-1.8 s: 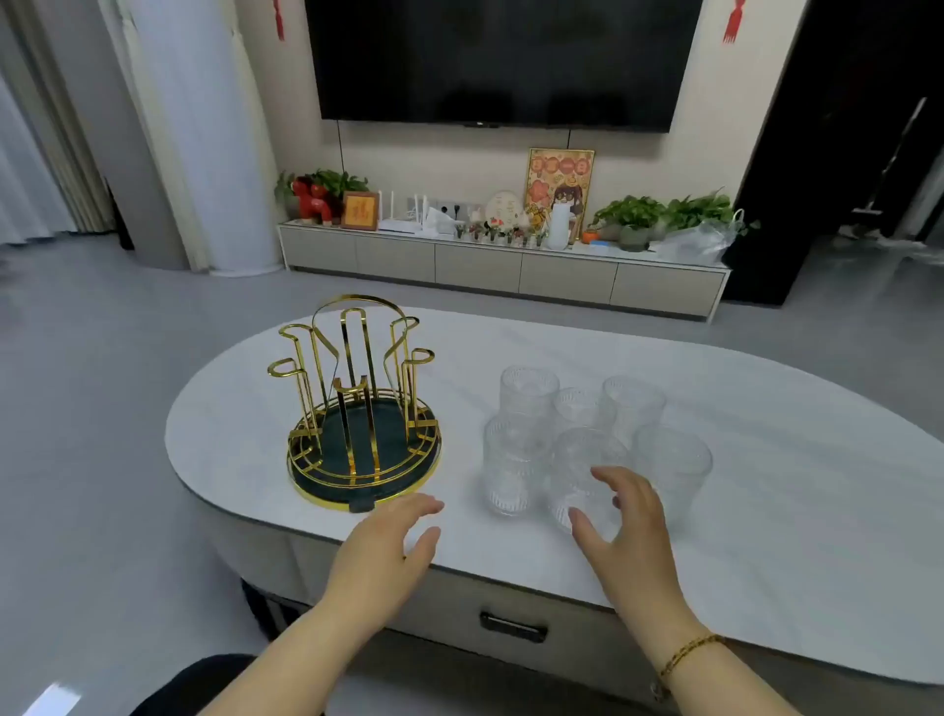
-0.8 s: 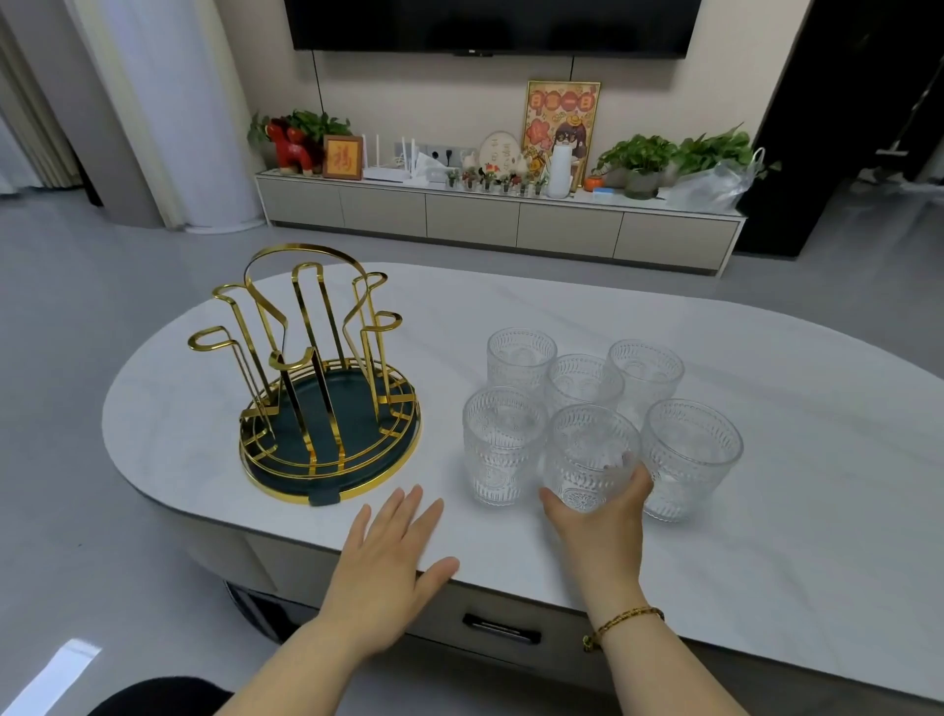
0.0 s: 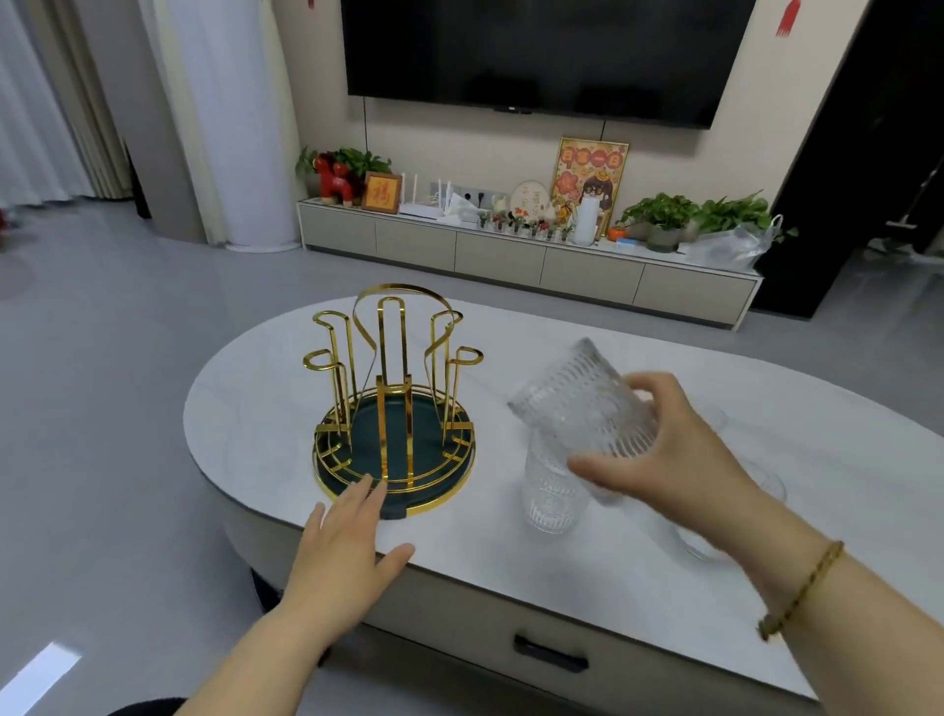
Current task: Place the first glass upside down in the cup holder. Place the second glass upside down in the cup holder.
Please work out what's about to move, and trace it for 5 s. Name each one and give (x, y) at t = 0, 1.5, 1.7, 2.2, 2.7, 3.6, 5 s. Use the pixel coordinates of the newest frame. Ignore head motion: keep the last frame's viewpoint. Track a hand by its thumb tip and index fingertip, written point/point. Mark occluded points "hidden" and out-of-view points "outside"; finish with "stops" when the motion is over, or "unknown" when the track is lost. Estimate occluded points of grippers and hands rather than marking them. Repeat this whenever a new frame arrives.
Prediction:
clear ribbed glass: (586, 418) (386, 421) (390, 426) (392, 428) stops
clear ribbed glass: (555, 489) (555, 489) (555, 489) (555, 489) (555, 489) (561, 477) (548, 417)
left hand: (411, 527)/(382, 461) (339, 531)/(336, 456) (341, 529)/(337, 456) (344, 528)/(339, 456) (381, 569)/(381, 504) (496, 615)/(485, 523) (371, 526)/(348, 454)
right hand: (564, 464)/(609, 383) (356, 424)/(361, 345) (353, 425)/(358, 349) (355, 430)/(362, 351) (431, 421)/(445, 354) (523, 510)/(582, 454) (529, 448)/(556, 409)

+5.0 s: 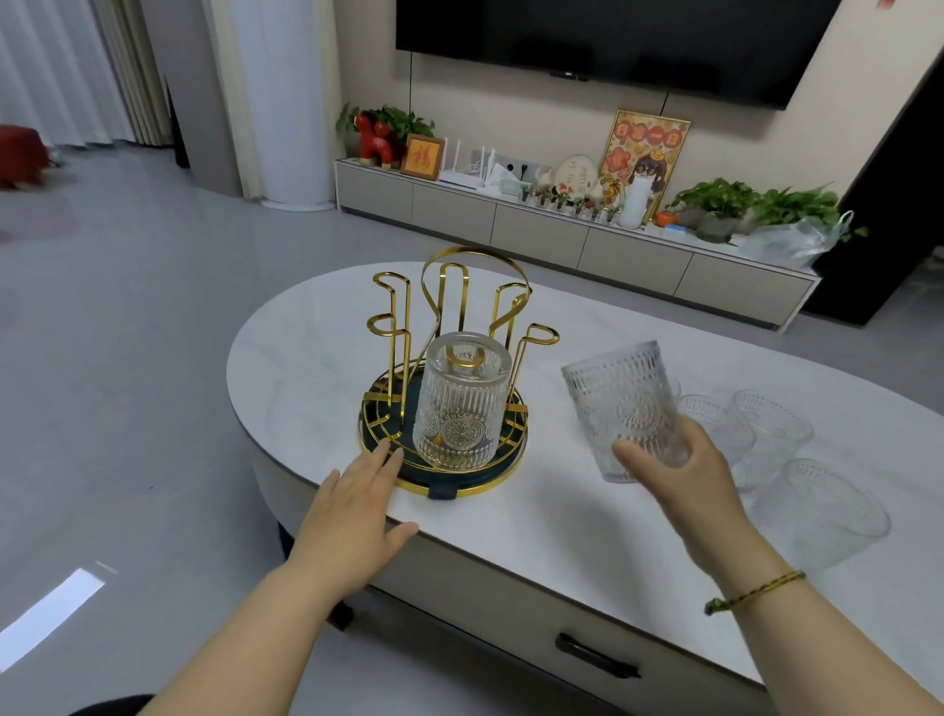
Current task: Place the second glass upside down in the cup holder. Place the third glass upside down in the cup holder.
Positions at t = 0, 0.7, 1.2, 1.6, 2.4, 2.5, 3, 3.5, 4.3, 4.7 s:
clear ribbed glass: (625, 410) (584, 343) (541, 374) stops
clear ribbed glass: (717, 430) (717, 430) (717, 430) (717, 430) (717, 430) (717, 430) (707, 446) (695, 458) (647, 302) (582, 260)
left hand: (421, 506)/(400, 428) (418, 507)/(400, 429) (417, 511)/(398, 428) (421, 511)/(404, 429) (551, 568)/(548, 498) (560, 568)/(554, 500) (573, 572)/(549, 506) (567, 577)/(554, 507) (470, 545)/(467, 488) (412, 513)/(396, 437)
right hand: (607, 443)/(639, 403) (579, 350)/(618, 284) (517, 359)/(538, 299) (524, 363)/(549, 299) (640, 512)/(675, 464) (653, 512)/(693, 473) (648, 465)/(728, 448) (644, 469)/(701, 451) (632, 317)/(659, 281) (571, 270)/(604, 220)

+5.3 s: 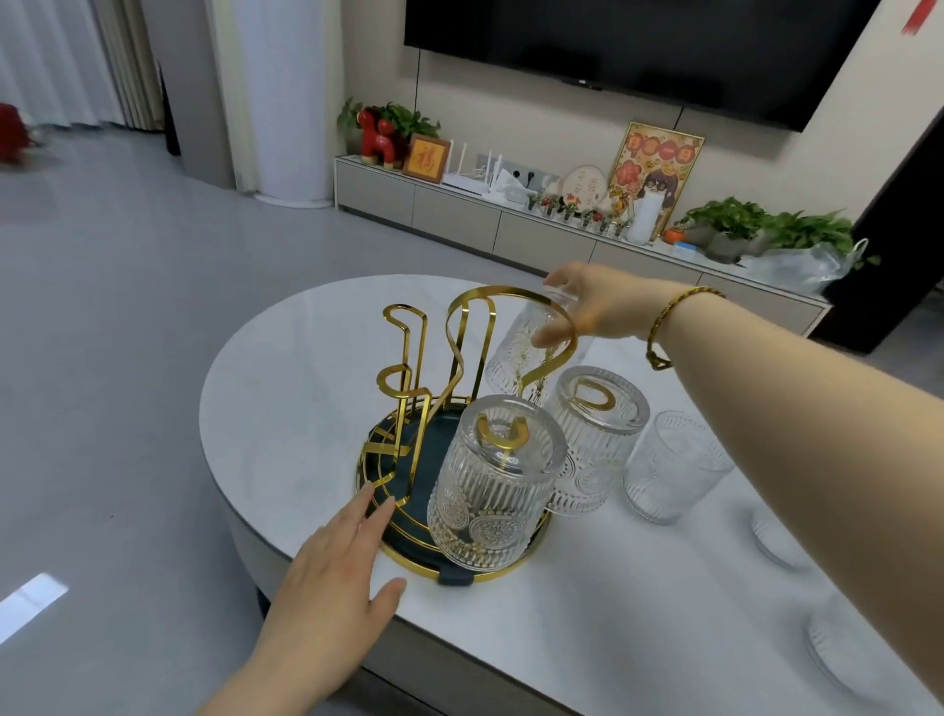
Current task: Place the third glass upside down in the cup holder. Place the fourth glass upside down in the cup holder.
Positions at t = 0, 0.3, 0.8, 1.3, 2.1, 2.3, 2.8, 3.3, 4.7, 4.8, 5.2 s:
clear ribbed glass: (858, 650) (858, 650) (858, 650) (858, 650) (893, 626) (890, 624) (895, 559) (715, 268) (470, 342) stops
left hand: (409, 556)/(391, 468) (408, 554)/(390, 469) (418, 568)/(408, 489) (568, 691)/(570, 610) (613, 700)/(600, 609) (602, 689)/(596, 601) (413, 564)/(433, 539) (411, 529)/(412, 479) (409, 518)/(411, 466) stops
right hand: (525, 342)/(536, 284) (513, 326)/(527, 307) (642, 330)/(623, 316) (812, 647)/(792, 610) (824, 636)/(942, 631) (822, 638)/(915, 640) (856, 583)/(915, 545) (712, 284)/(749, 229) (472, 294)/(480, 292) (469, 297)/(479, 290) (453, 328)/(442, 280)

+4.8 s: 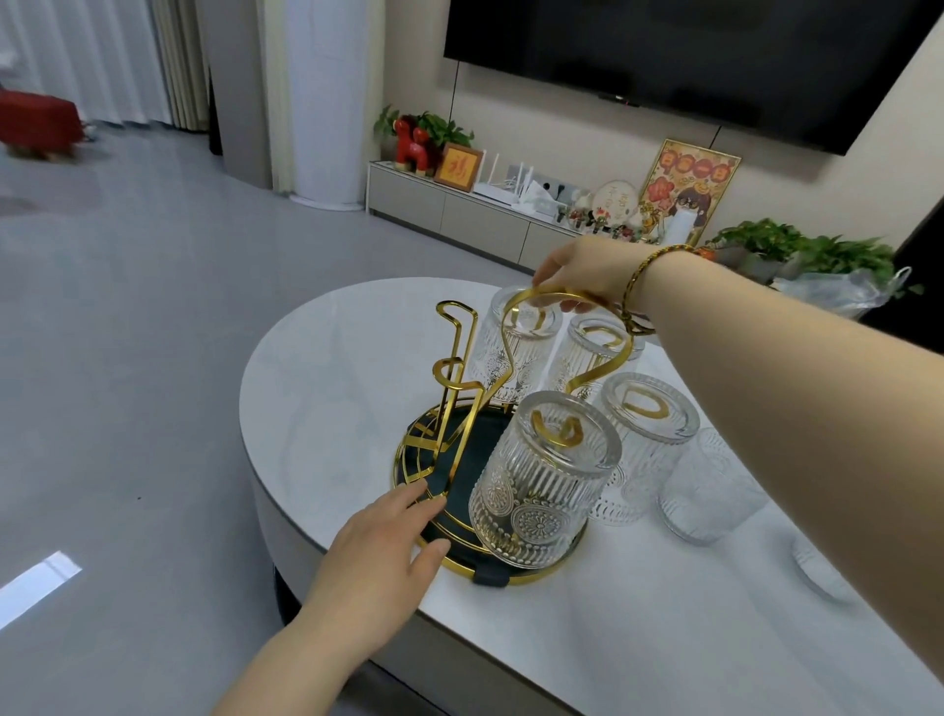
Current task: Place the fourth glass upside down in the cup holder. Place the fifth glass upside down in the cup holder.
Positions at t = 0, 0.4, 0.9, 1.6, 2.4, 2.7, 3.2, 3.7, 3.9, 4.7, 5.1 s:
clear ribbed glass: (712, 490) (712, 490) (712, 490) (712, 490) (714, 485) (713, 480) (839, 402) (652, 193) (528, 217) (460, 256) (439, 326)
left hand: (446, 518)/(449, 466) (448, 515)/(450, 463) (459, 517)/(467, 478) (638, 675)/(637, 624) (630, 683)/(620, 597) (619, 686)/(613, 598) (515, 637)/(520, 570) (460, 597)/(452, 506) (462, 596)/(457, 506) (446, 580)/(451, 493) (445, 579)/(452, 493)
right hand: (518, 300)/(526, 294) (500, 330)/(488, 283) (544, 270)/(530, 261) (851, 528)/(837, 495) (670, 524)/(737, 486) (672, 506)/(731, 485) (796, 430)/(848, 398) (651, 244)/(696, 131) (526, 235)/(562, 127) (433, 263)/(461, 174) (417, 336)/(440, 258)

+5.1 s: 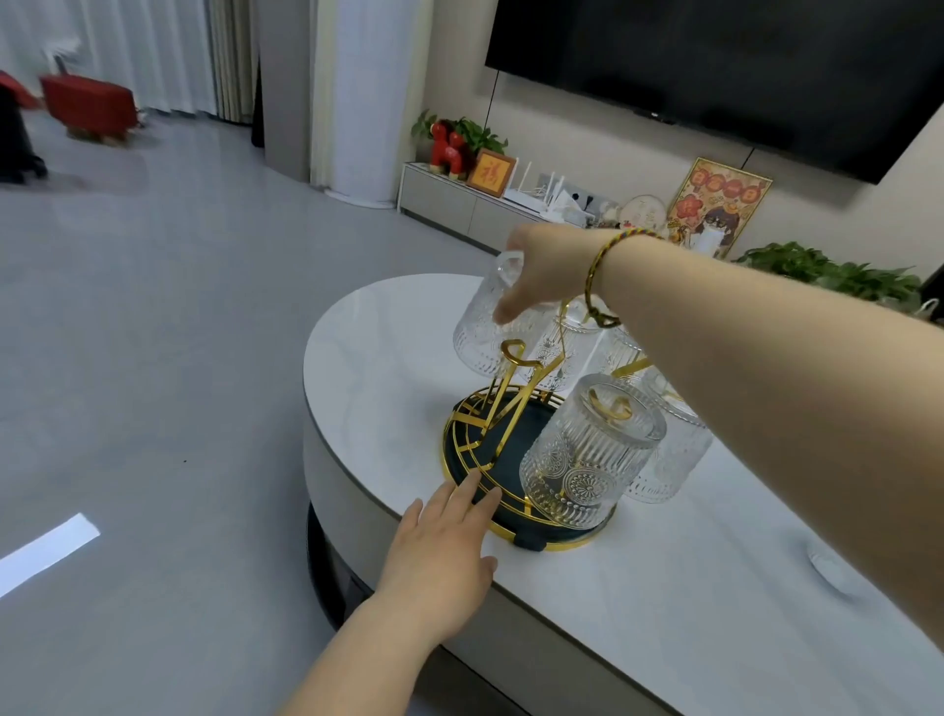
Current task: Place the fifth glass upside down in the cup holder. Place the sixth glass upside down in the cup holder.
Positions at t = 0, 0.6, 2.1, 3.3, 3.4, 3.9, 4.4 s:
clear ribbed glass: (500, 314) (494, 339) (507, 321) stops
clear ribbed glass: (841, 568) (841, 568) (888, 554) (860, 311) (809, 279) (594, 308) (526, 358)
left hand: (490, 539)/(499, 466) (489, 537)/(500, 467) (657, 640)/(651, 576) (513, 549)/(502, 475) (508, 561)/(501, 484) (497, 578)/(498, 494) (499, 572)/(496, 489)
right hand: (485, 321)/(504, 255) (484, 329)/(496, 271) (817, 575)/(900, 561) (843, 358)/(863, 280) (798, 320)/(848, 235) (588, 304)/(632, 225) (512, 342)/(545, 279)

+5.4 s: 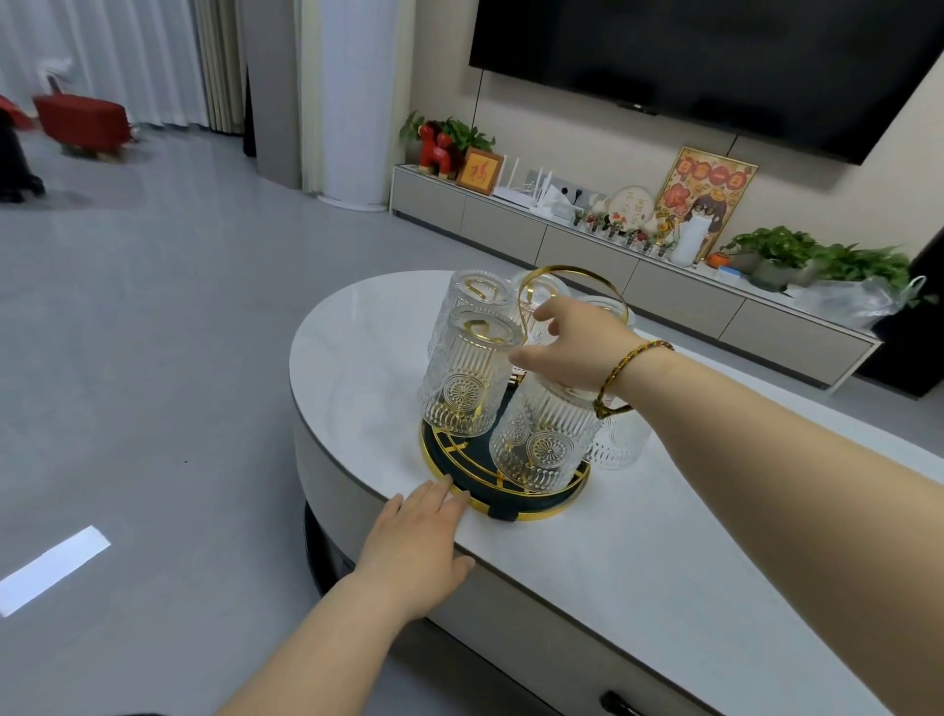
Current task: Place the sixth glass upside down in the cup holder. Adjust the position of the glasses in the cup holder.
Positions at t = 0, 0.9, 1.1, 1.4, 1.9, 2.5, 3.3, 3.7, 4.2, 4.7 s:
clear ribbed glass: (619, 435) (619, 435) (619, 435) (619, 435) (619, 435) (619, 435) (629, 407) stops
clear ribbed glass: (605, 310) (605, 310) (605, 310) (605, 310) (605, 310) (605, 310) (605, 310) (605, 310) (593, 332) (604, 330)
left hand: (475, 544)/(472, 470) (483, 535)/(478, 471) (485, 531)/(479, 475) (486, 530)/(478, 475) (487, 531)/(478, 472) (482, 522)/(475, 455) (483, 530)/(474, 455) (488, 531)/(477, 456) (489, 536)/(480, 460) (480, 541)/(475, 461)
right hand: (502, 343)/(527, 305) (560, 426)/(572, 334) (546, 421)/(563, 329) (526, 413)/(544, 325) (540, 429)/(559, 331) (614, 388)/(655, 328) (629, 358)/(661, 308) (628, 328)/(633, 288) (586, 344)/(573, 280) (596, 336)/(590, 282)

